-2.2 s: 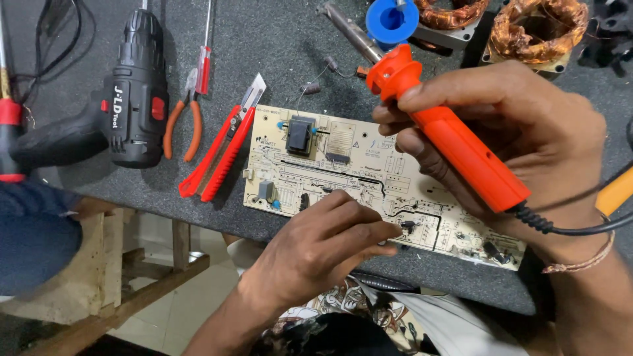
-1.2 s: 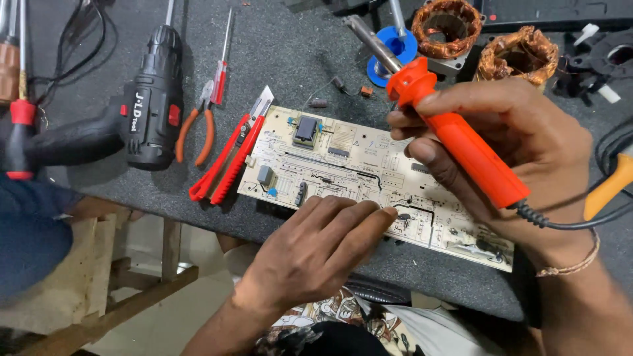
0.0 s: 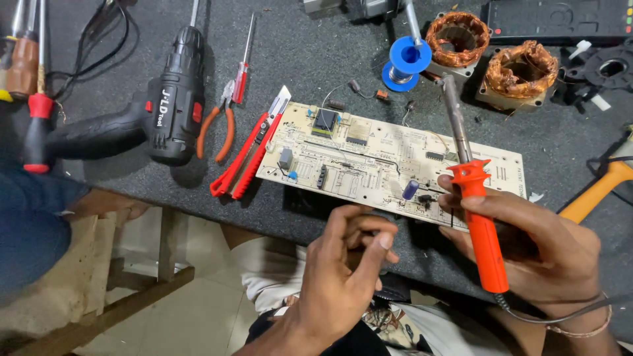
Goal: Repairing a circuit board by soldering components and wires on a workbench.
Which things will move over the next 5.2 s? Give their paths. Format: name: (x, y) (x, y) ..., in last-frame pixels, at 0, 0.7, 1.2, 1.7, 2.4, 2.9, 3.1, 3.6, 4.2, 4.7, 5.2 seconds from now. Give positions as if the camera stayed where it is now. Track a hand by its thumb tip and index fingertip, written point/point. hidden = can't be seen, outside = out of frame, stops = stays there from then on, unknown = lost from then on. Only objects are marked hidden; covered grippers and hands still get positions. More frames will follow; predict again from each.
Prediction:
orange soldering iron: (474, 196) (479, 197) (480, 193) (479, 187) (482, 185) (486, 181) (479, 187) (473, 202) outside outside outside
cream and green circuit board: (392, 168) (392, 170) (393, 170) (391, 161) (388, 163) (395, 155) (395, 156) (404, 155) (410, 157) stops
left hand: (388, 236)/(380, 220) (400, 215)/(404, 224) (397, 217)/(400, 236) (406, 212)/(402, 217) (392, 212)/(400, 227) (402, 220)/(389, 202) (399, 214)/(389, 203) (404, 211)/(399, 211) stops
right hand: (447, 241)/(475, 201) (445, 236)/(477, 195) (445, 233)/(481, 191) (446, 226)/(478, 186) (443, 227)/(479, 185) (446, 220)/(482, 177) (444, 222)/(476, 187) (447, 233)/(471, 206) (618, 170)/(625, 116) outside outside

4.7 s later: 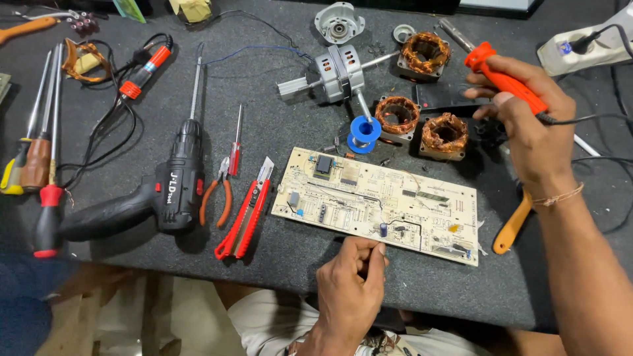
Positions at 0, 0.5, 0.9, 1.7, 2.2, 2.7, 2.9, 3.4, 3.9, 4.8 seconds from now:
orange soldering iron: (497, 74) (402, 33) (376, 38) (386, 36) stops
cream and green circuit board: (378, 205) (379, 207) (378, 206) (380, 207) (377, 205) (374, 216) (367, 230) (367, 236) (365, 238) (378, 232)
purple capacitor: (383, 229) (383, 230) (383, 230) (386, 230) (385, 230) (390, 236) (391, 247) (394, 250) (391, 256) (410, 239)
left hand: (381, 249)/(377, 249) (381, 249)/(376, 248) (380, 250)/(375, 250) (383, 250)/(377, 250) (382, 250)/(376, 246) (384, 258)/(381, 259) (384, 267)/(388, 267) (385, 269)/(388, 276) (383, 269)/(388, 261) (406, 260)/(411, 271)
right hand: (497, 97)/(488, 62) (409, 48)/(399, 22) (379, 60)/(387, 34) (421, 60)/(410, 58) (466, 127)/(460, 113) (432, 261)/(413, 233) (437, 270)/(401, 241) (442, 270)/(398, 241) (430, 278)/(396, 248) (423, 257)/(410, 230)

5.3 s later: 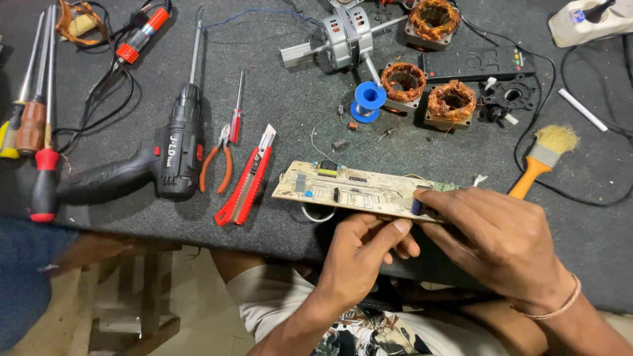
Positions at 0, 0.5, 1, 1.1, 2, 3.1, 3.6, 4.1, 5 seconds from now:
cream and green circuit board: (381, 195) (372, 187) (366, 179) (366, 177) (365, 170) (372, 171) (376, 167) (379, 158) (390, 158)
purple capacitor: (416, 206) (410, 197) (403, 184) (403, 178) (406, 164) (411, 163) (414, 154) (416, 146) (420, 144)
left hand: (405, 224)/(416, 224) (394, 216)/(397, 214) (387, 209)/(383, 192) (386, 203)/(385, 191) (394, 184)/(392, 181) (396, 178)/(396, 184) (401, 164)/(396, 178) (405, 160)/(395, 175) (409, 175)/(402, 160)
right hand: (424, 224)/(422, 198) (417, 214)/(416, 186) (412, 203)/(412, 176) (412, 198)/(413, 171) (411, 183)/(413, 153) (423, 195)/(418, 189) (441, 167)/(432, 175) (457, 147)/(439, 151) (446, 175)/(445, 154)

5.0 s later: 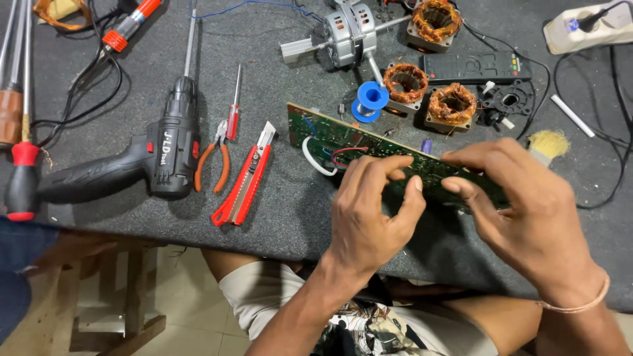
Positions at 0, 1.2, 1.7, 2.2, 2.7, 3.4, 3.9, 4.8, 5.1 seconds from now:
cream and green circuit board: (396, 160) (388, 171) (401, 183) (395, 173) (405, 166) (416, 180) (406, 178) (404, 184) (401, 177)
purple capacitor: (426, 146) (422, 165) (433, 175) (431, 168) (435, 160) (441, 170) (432, 169) (431, 179) (427, 168)
left hand: (414, 177)/(408, 162) (408, 176)/(413, 186) (417, 200)/(407, 187) (426, 183)/(419, 181) (424, 174)/(423, 198) (439, 182)/(431, 192) (415, 178)/(422, 187) (424, 196)/(420, 194) (414, 184)/(420, 185)
right hand: (450, 178)/(450, 157) (474, 198)/(448, 187) (478, 198)/(453, 191) (473, 192)/(452, 188) (480, 182)/(456, 172) (473, 186)/(461, 183) (471, 193)/(458, 188) stops

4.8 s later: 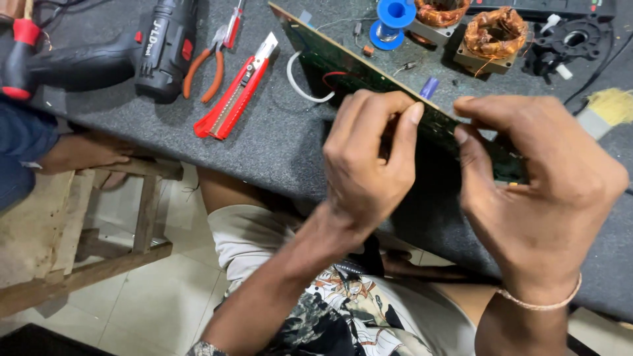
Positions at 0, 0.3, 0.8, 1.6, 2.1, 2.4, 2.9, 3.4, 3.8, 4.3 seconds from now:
cream and green circuit board: (394, 92) (395, 90) (400, 85) (398, 87) (396, 85) (397, 83) (394, 85) (395, 85) (403, 84) (412, 74)
purple capacitor: (428, 88) (429, 82) (435, 78) (436, 77) (435, 77) (436, 75) (435, 78) (436, 77) (443, 72) (452, 58)
left hand: (413, 106)/(413, 109) (411, 104)/(421, 113) (425, 94)/(415, 88) (415, 95)/(424, 110) (430, 109)/(407, 87) (408, 94)/(411, 91) (405, 103)/(420, 98) (409, 99)/(411, 98) (419, 96)/(432, 112) (429, 82)/(447, 145)
right hand: (475, 117)/(461, 109) (476, 110)/(463, 105) (480, 104)/(467, 98) (477, 98)/(470, 92) (474, 102)/(470, 92) (476, 100)/(470, 91) (475, 98)/(471, 91) (474, 97)/(472, 94) (482, 94)/(470, 88) (491, 83)/(477, 80)

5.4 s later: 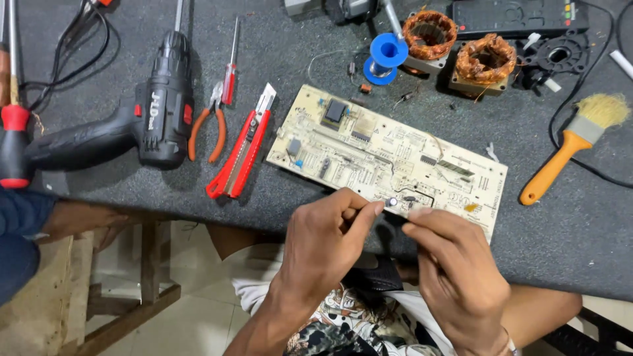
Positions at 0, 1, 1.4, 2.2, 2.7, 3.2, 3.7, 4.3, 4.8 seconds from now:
small dark capacitor: (405, 97) (405, 97) (405, 97) hidden hidden (461, 66) (459, 85) (463, 76) (465, 70)
left hand: (381, 207)/(367, 220) (385, 211)/(382, 204) (389, 111)/(373, 115) (389, 91)/(388, 105) (404, 91)/(390, 96) (453, 52)/(440, 67) (460, 80)/(450, 86) (452, 74)/(455, 80) (453, 67)/(448, 84)
right hand: (425, 236)/(411, 228) (464, 232)/(459, 231) (532, 164)/(528, 163) (421, 95)/(419, 79) (430, 98)/(421, 83) (459, 65)/(464, 53) (471, 74)/(463, 73) (472, 68)/(463, 63) (477, 60)/(457, 55)

